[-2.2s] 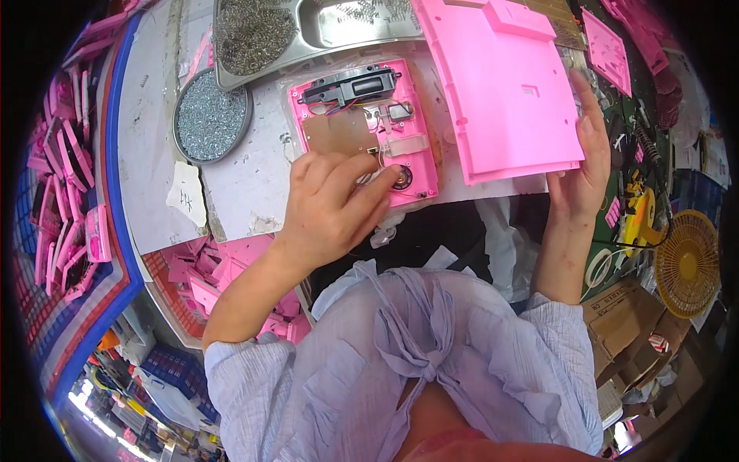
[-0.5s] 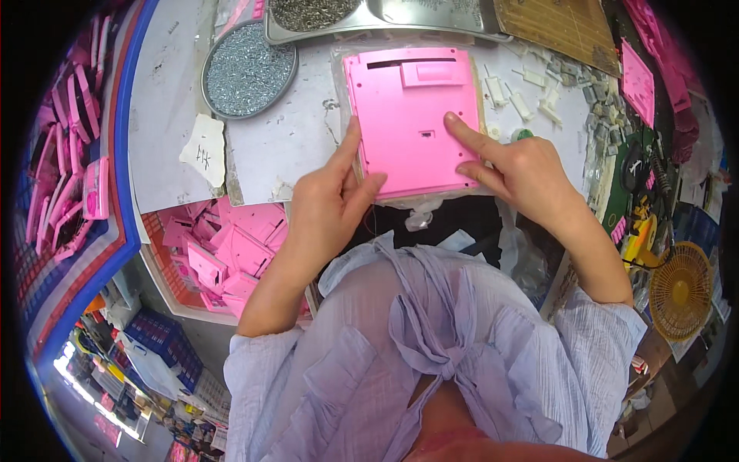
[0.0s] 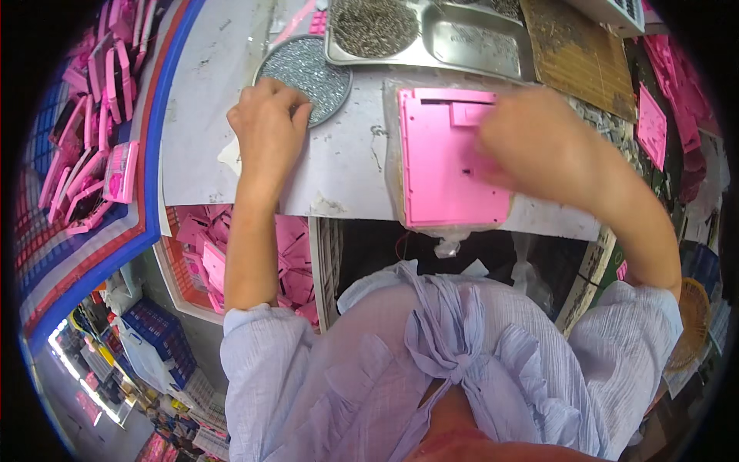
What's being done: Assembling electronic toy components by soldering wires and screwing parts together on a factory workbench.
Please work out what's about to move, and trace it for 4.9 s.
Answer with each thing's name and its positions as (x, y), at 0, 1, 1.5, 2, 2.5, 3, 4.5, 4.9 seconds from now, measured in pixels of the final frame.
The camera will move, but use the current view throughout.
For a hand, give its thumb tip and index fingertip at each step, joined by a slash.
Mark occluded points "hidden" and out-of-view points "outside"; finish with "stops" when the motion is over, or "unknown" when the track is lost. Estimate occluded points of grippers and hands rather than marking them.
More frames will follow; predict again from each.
left hand: (306, 103)/(302, 98) (409, 115)/(396, 116) (479, 151)/(479, 151) (494, 177)/(494, 183) (473, 155)/(480, 147) (472, 174)/(477, 166) (304, 113)/(303, 112) (351, 172)/(347, 172)
right hand: (477, 150)/(484, 139) (348, 30)/(354, 20) (527, 140)/(514, 139) (502, 185)/(514, 176) (497, 98)/(500, 89) (533, 110)/(536, 95) (307, 76)/(307, 70) (492, 185)/(492, 174)

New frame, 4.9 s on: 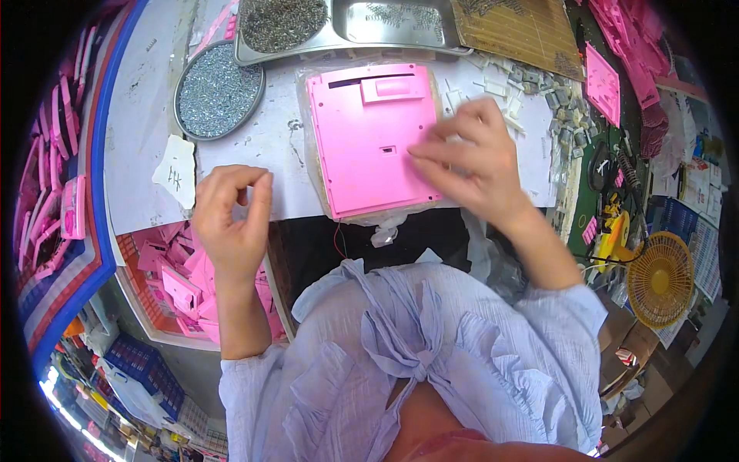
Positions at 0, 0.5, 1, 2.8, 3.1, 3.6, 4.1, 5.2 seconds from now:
grey electric screwdriver: hidden hidden hidden (578, 277) (564, 254) (581, 164) outside outside
left hand: (263, 175)/(259, 177) (297, 187)/(293, 185) (371, 191)/(374, 181) (381, 180)/(366, 185) (384, 185)/(372, 184) (382, 186)/(371, 185) (385, 185)/(372, 189) (230, 104)/(226, 102)
right hand: (415, 160)/(410, 146) (451, 148)/(454, 122) unknown

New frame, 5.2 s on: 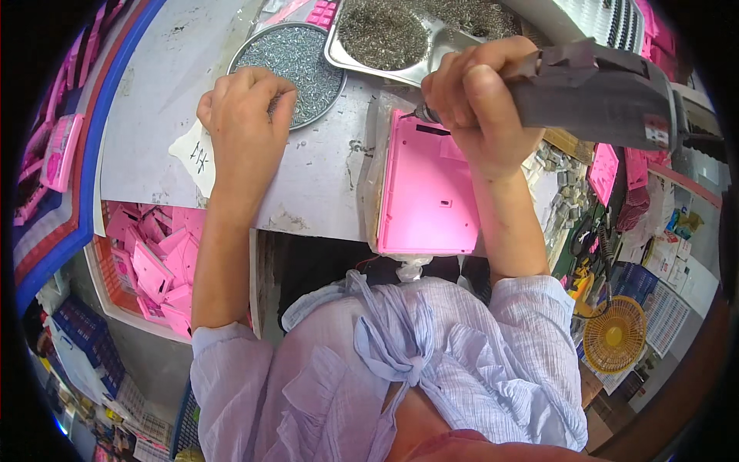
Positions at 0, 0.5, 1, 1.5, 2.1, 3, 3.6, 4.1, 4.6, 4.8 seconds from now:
pink plastic back cover: (430, 185) (430, 185) (430, 185) (430, 185) (430, 185) (430, 185) (430, 185) (428, 188) (161, 259) (135, 266)
grey electric screwdriver: (583, 95) (590, 155) (626, 296) (560, 358) (530, 380) (541, 372) (624, 225) (635, 308) (644, 286) (660, 280)
left hand: (291, 95)/(287, 92) (309, 99)/(295, 105) (390, 208)/(393, 194) (356, 211)/(338, 214) (376, 228)/(371, 223) (382, 228)/(415, 203) (429, 214)/(451, 193) (442, 153)/(452, 125) (170, 277)/(175, 274) (146, 261)/(133, 274)
right hand: (475, 74)/(476, 76) (452, 153)/(472, 141) (595, 305)/(568, 235) (517, 322)/(501, 253) (440, 313)/(450, 267) (443, 313)/(462, 295) (564, 186)/(561, 183) (602, 266)/(599, 245) (639, 264)/(635, 237) (629, 248)/(624, 220)

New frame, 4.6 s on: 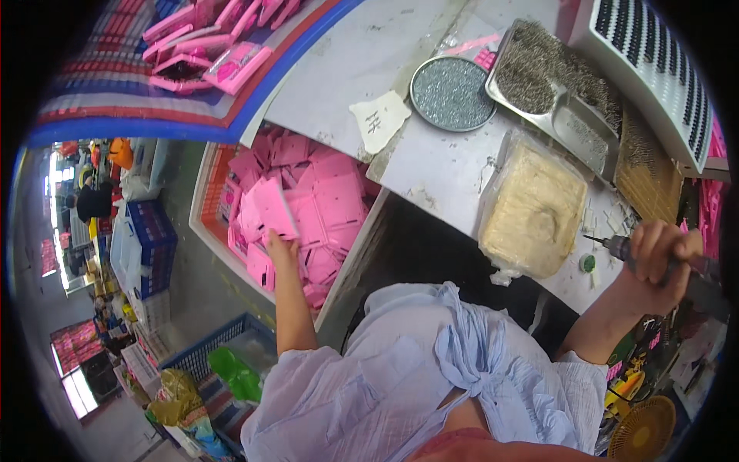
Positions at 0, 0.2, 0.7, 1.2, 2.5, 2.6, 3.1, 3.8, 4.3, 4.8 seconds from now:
pink plastic back cover: (273, 208) (251, 196) hidden hidden hidden hidden hidden hidden hidden hidden
grey electric screwdriver: (684, 273) (694, 258) (712, 271) hidden hidden hidden hidden hidden hidden hidden
pink toy housing with circuit board: hidden hidden outside (351, 23) (527, 206) (526, 204) (532, 204) stops
left hand: (274, 224)/(278, 226) (264, 196)/(246, 200) (264, 2)/outside (311, 80)/(313, 64) (510, 261)/(528, 253) (510, 260)/(527, 252) (509, 263)/(527, 253) (465, 241)/(467, 241) (469, 260)/(477, 248) (463, 254)/(476, 246)
right hand: (684, 276)/(680, 250) (675, 255)/(671, 233) (683, 273)/(682, 249) (558, 263)/(586, 223) (571, 192)/(575, 196) (570, 189)/(576, 192) (584, 171)/(584, 176) (501, 262)/(510, 235) (478, 258)/(491, 247) (678, 112)/(680, 110)

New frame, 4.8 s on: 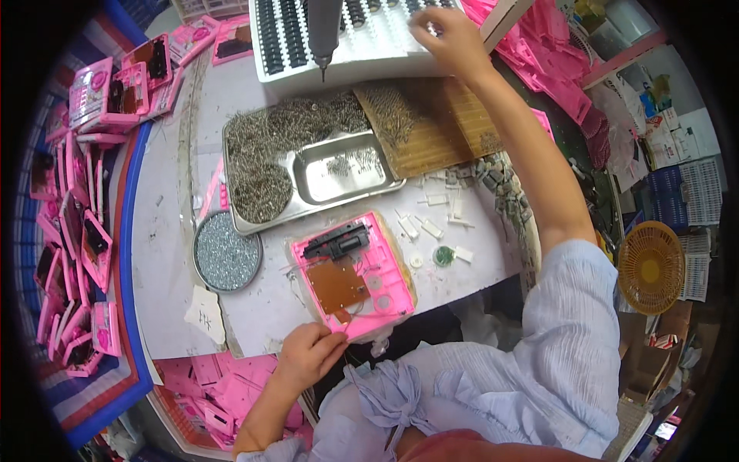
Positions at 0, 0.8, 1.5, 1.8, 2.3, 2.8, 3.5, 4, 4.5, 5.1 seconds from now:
white plastic latch: hidden hidden hidden hidden hidden (421, 224) (443, 275) (384, 320) (438, 295) (439, 285)
small metal spring: hidden hidden hidden hidden hidden hidden hidden (369, 321) (416, 299) (416, 288)
left hand: (343, 347)/(342, 338) (342, 343)/(339, 336) (341, 342)/(337, 336) (344, 342)/(341, 333) (342, 345)/(340, 335) (330, 256)/(328, 247) (343, 263)/(343, 245) (354, 321)/(350, 312) (375, 269)/(368, 262) (377, 265)/(370, 257)
right hand: (413, 35)/(414, 30) outside outside (393, 303)/(385, 297) (410, 280)/(407, 270) (420, 224)/(423, 212) (439, 286)/(438, 265) (400, 328)/(394, 319) (439, 309)/(434, 286) (440, 298)/(438, 276)

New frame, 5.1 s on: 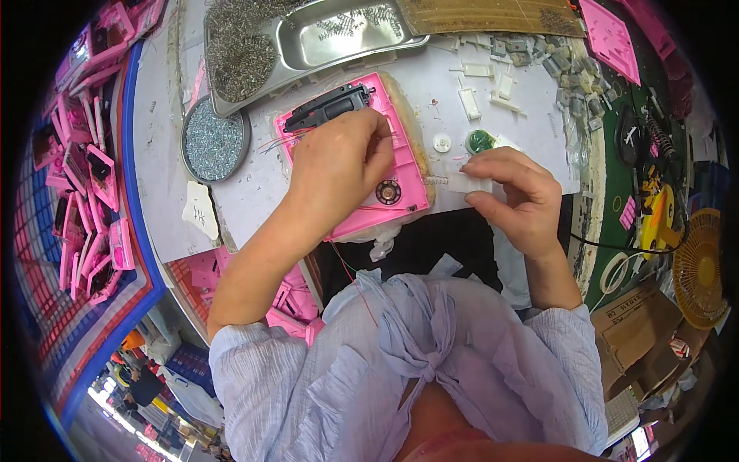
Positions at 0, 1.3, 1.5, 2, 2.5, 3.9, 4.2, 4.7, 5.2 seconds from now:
white plastic latch: (466, 181) (399, 163) (386, 162) (379, 164) (389, 162) stops
small metal spring: (435, 180) (376, 165) (371, 165) hidden hidden hidden hidden hidden hidden
small grey plastic button: hidden hidden hidden hidden (558, 92) (483, 160) (475, 155) (475, 154) (520, 138)
left hand: (388, 143)/(380, 133) (349, 164)/(348, 158) (351, 164)/(349, 159) (355, 166)/(352, 161) (355, 169)/(354, 164) outside outside outside outside
right hand: (467, 199)/(467, 169) (431, 176)/(415, 157) (419, 171)/(396, 155) (408, 180)/(394, 164) (552, 98)/(570, 103) (492, 193)/(505, 177) (485, 185)/(495, 170) (485, 184)/(494, 169) (514, 169)/(515, 118)

